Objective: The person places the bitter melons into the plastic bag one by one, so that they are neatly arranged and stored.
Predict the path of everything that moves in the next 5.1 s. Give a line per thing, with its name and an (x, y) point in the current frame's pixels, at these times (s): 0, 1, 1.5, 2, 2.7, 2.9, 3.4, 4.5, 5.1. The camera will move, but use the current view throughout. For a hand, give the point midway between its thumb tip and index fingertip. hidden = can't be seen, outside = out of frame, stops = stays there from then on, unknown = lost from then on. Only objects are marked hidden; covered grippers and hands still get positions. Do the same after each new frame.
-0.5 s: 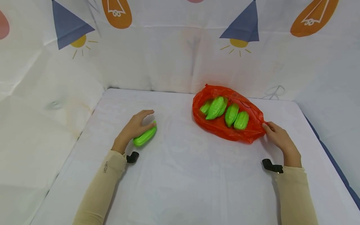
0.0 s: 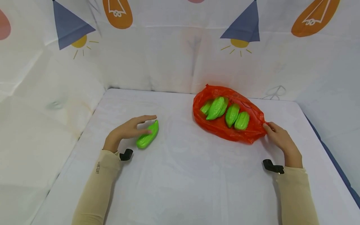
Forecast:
green bitter melon: (148, 135) (153, 129) (153, 131) (161, 129) (179, 129) (185, 127) (198, 124) (228, 117) (234, 116)
left hand: (152, 126) (157, 131) (155, 132) (162, 130) (182, 131) (189, 128) (203, 125) (234, 118) (242, 117)

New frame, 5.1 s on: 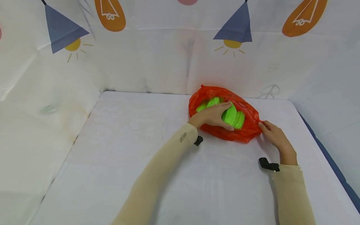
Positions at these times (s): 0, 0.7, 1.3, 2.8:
green bitter melon: (229, 116) (231, 115) (224, 111) (222, 112)
left hand: (236, 116) (237, 115) (229, 111) (227, 116)

